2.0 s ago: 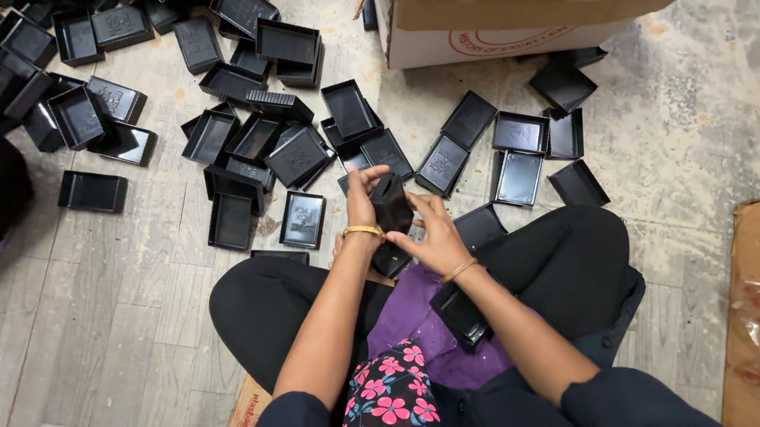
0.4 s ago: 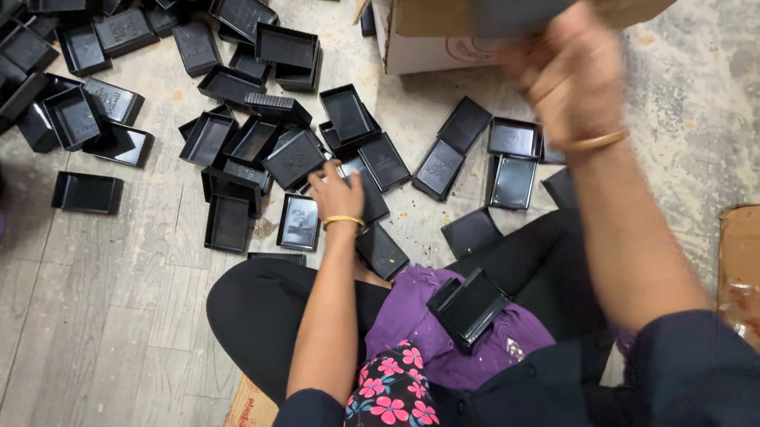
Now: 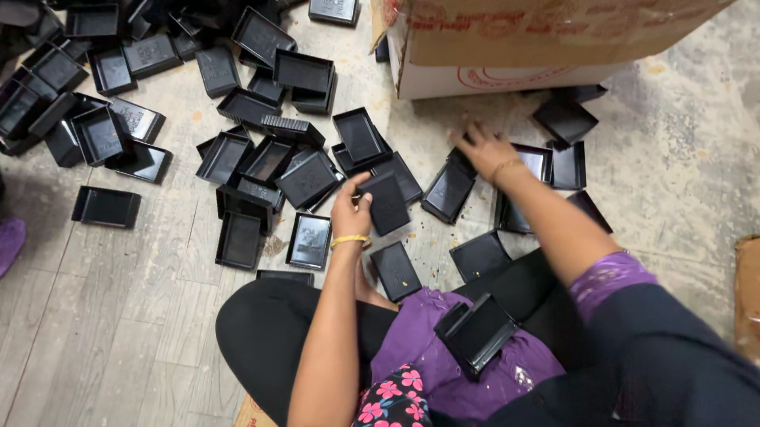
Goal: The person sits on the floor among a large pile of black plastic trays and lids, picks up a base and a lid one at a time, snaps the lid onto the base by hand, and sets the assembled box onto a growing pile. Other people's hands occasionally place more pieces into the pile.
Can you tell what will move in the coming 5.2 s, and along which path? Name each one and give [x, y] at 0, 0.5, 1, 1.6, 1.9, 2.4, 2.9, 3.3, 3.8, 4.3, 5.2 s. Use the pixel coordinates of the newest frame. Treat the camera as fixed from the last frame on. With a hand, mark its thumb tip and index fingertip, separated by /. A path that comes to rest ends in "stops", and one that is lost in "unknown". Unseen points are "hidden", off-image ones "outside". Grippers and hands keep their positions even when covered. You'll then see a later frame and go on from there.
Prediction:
black plastic tray: [386, 202] [388, 208] [394, 224] hidden hidden hidden hidden hidden hidden hidden hidden
black plastic lid: [463, 160] [425, 204] [404, 217] hidden hidden hidden hidden hidden hidden hidden hidden
black plastic lid: [401, 177] [401, 177] [401, 177] [401, 177] [400, 185] [409, 185] [394, 219] [394, 219] hidden hidden hidden
black plastic tray: hidden hidden hidden hidden [373, 168] [391, 207] [384, 226] [390, 231] hidden hidden hidden
black plastic tray: [359, 134] [359, 134] [359, 134] [359, 134] [359, 134] [359, 134] [359, 134] [359, 134] [359, 134] [362, 167] [396, 214]
black plastic lid: hidden hidden hidden hidden hidden hidden [444, 208] [444, 208] [444, 208] [447, 157] [401, 207]
left hand: [370, 197]/[365, 173] [356, 170]/[387, 164] [381, 179]/[380, 194] [361, 182]/[351, 167] [363, 183]/[357, 184] [377, 181]/[381, 155] [369, 175]/[387, 187] [355, 177]/[362, 192] [333, 180]/[329, 171] [370, 194]/[364, 184] [368, 175]/[393, 165]
right hand: [471, 153]/[442, 130] [427, 191]/[427, 181] [402, 231]/[399, 231] [465, 96]/[457, 96] [394, 211]/[415, 186] [413, 221]/[426, 179] [408, 236]/[398, 221] [394, 244]/[405, 220] [402, 145]/[418, 130] [454, 170]/[466, 166] [399, 240]/[407, 206]

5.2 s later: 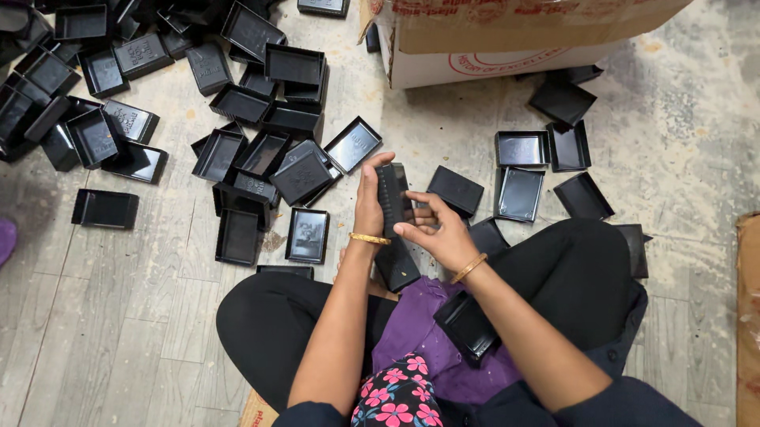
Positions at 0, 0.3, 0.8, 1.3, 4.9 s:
black plastic tray: [386, 199] [397, 219] [402, 142] hidden hidden
black plastic lid: [399, 198] [402, 212] [391, 138] hidden hidden
left hand: [365, 167]/[391, 157] [385, 168]/[384, 180] [327, 163]/[348, 160] [355, 168]/[365, 167] [404, 46]/[399, 28]
right hand: [399, 231]/[406, 198] [416, 229]/[406, 213] [408, 145]/[441, 145] [595, 234]/[640, 216] [495, 47]/[500, 19]

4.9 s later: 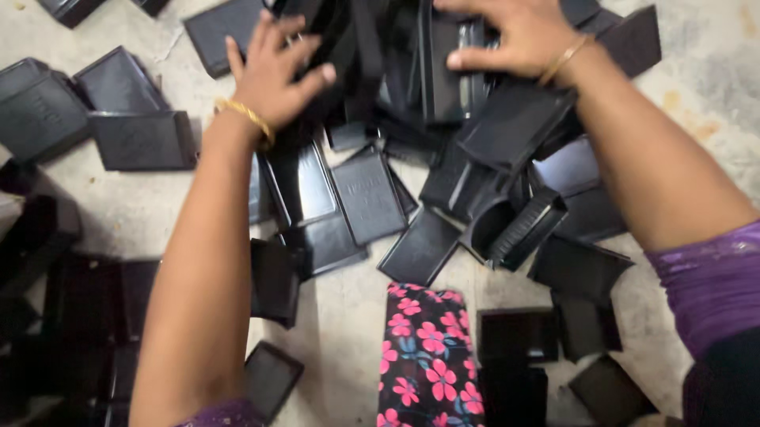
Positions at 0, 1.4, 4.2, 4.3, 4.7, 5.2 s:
black plastic tray: hidden hidden hidden hidden [348, 309] [388, 277]
black plastic lid: hidden hidden outside outside [474, 389] [434, 264]
left hand: [331, 80]/[320, 48] [233, 321]/[240, 305] [308, 274]/[307, 258] [329, 272]/[319, 255] [338, 267]/[339, 246] [393, 304]/[357, 267]
right hand: [457, 67]/[458, 18] [379, 245]/[374, 220] unknown

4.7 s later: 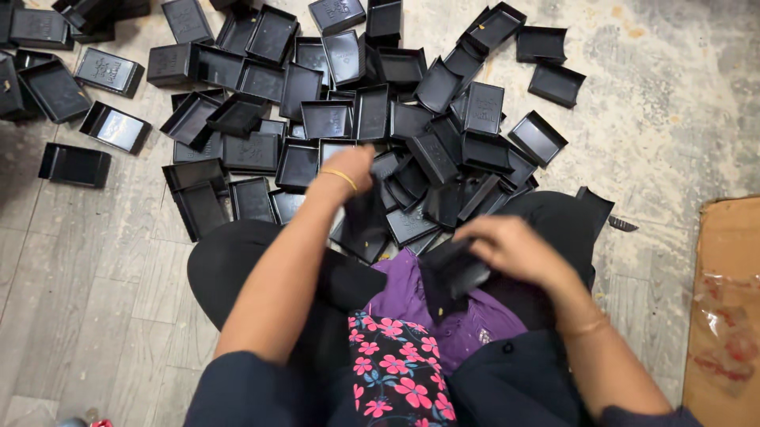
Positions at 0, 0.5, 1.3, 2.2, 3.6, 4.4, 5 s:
black plastic tray: [362, 213] [407, 167] [398, 180] [394, 172] [395, 190] [403, 147] [339, 148]
black plastic lid: [457, 270] [443, 169] [416, 176] [402, 170] [404, 180] [406, 139] [339, 141]
left hand: [363, 174]/[367, 159] [406, 189]/[385, 154] [379, 139]/[406, 139] [379, 138]/[405, 133] [369, 128]/[377, 146] [384, 134]/[376, 124] [299, 140]/[314, 119]
right hand: [474, 248]/[462, 235] [429, 199]/[453, 177] [416, 192]/[433, 155] [399, 191]/[419, 150] [399, 212]/[406, 185] [455, 142]/[449, 135] [402, 133]/[412, 106]

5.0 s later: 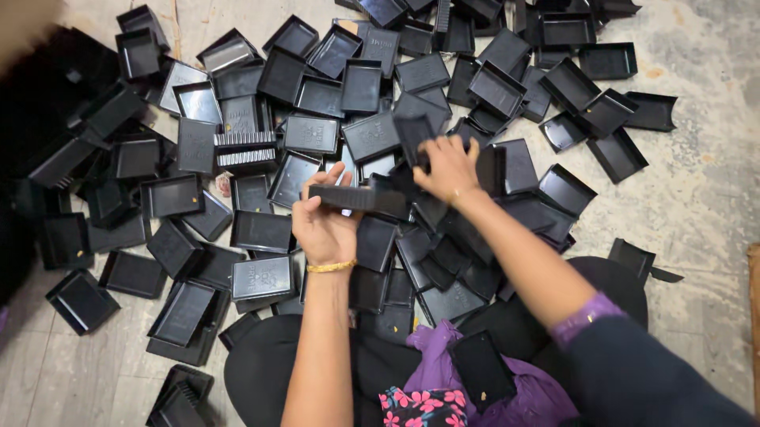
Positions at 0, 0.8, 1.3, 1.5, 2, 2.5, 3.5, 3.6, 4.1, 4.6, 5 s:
black plastic tray: [354, 202] hidden hidden hidden hidden hidden hidden hidden [356, 170] hidden hidden
black plastic lid: [354, 196] hidden hidden hidden hidden hidden hidden hidden [356, 164] hidden hidden
black plastic sleeve: hidden hidden hidden hidden [484, 113] [493, 227] hidden hidden hidden hidden hidden
black plastic lid: hidden hidden hidden hidden hidden hidden [425, 194] [420, 198] [413, 226] [433, 234] [456, 237]
left hand: [313, 198]/[327, 175] [380, 199]/[376, 189] [425, 234]/[418, 221] [427, 233]/[420, 222] [426, 230]/[418, 220] [382, 189]/[378, 183] [390, 184]/[385, 185] [388, 179]/[384, 183] [350, 144]/[317, 147] unknown
right hand: [414, 174]/[422, 146] [473, 214]/[475, 192] [455, 143]/[487, 109] [457, 136]/[484, 101] [470, 118]/[477, 92] [504, 216]/[492, 192] [430, 212]/[429, 165] [425, 214]/[421, 168] [434, 237]/[435, 204] [442, 253]/[454, 224] [468, 243]/[476, 214]

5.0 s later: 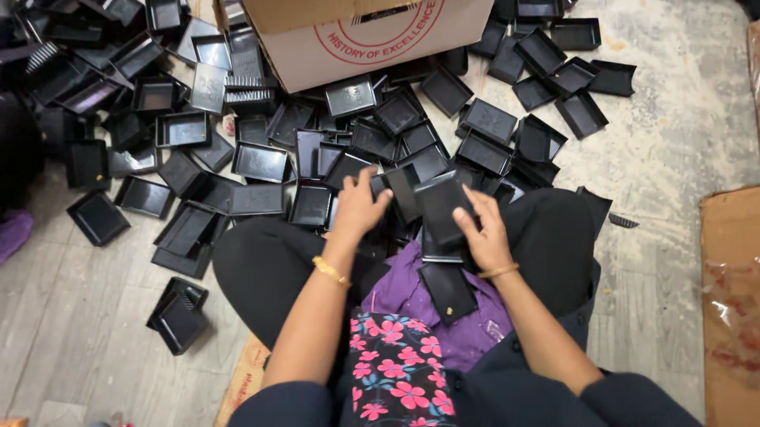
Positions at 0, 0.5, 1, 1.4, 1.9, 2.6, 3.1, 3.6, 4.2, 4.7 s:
black plastic lid: [443, 208] [430, 221] [446, 198] [407, 193] [409, 193] [409, 214] [402, 173] hidden hidden hidden
black plastic tray: [354, 173] [376, 173] [390, 185] [391, 198] [392, 198] [402, 224] [395, 178] hidden hidden hidden
black plastic tray: hidden hidden hidden hidden hidden hidden hidden [402, 189] [354, 184] [390, 194]
left hand: [381, 196]/[367, 170] [362, 157]/[359, 141] [358, 158]/[377, 144] [363, 161]/[396, 155] [365, 161]/[396, 153] [378, 166]/[390, 181] [335, 157]/[350, 162] [391, 178]/[383, 170] [322, 160]/[328, 147] [351, 156]/[386, 148]
right hand: [454, 213]/[463, 187] [417, 252]/[437, 215] [445, 227]/[462, 195] [405, 224]/[421, 190] [409, 225]/[423, 191] [427, 229]/[418, 215] [435, 167]/[448, 159] [425, 243]/[452, 195] [425, 207]/[411, 175] [447, 171]/[443, 148]

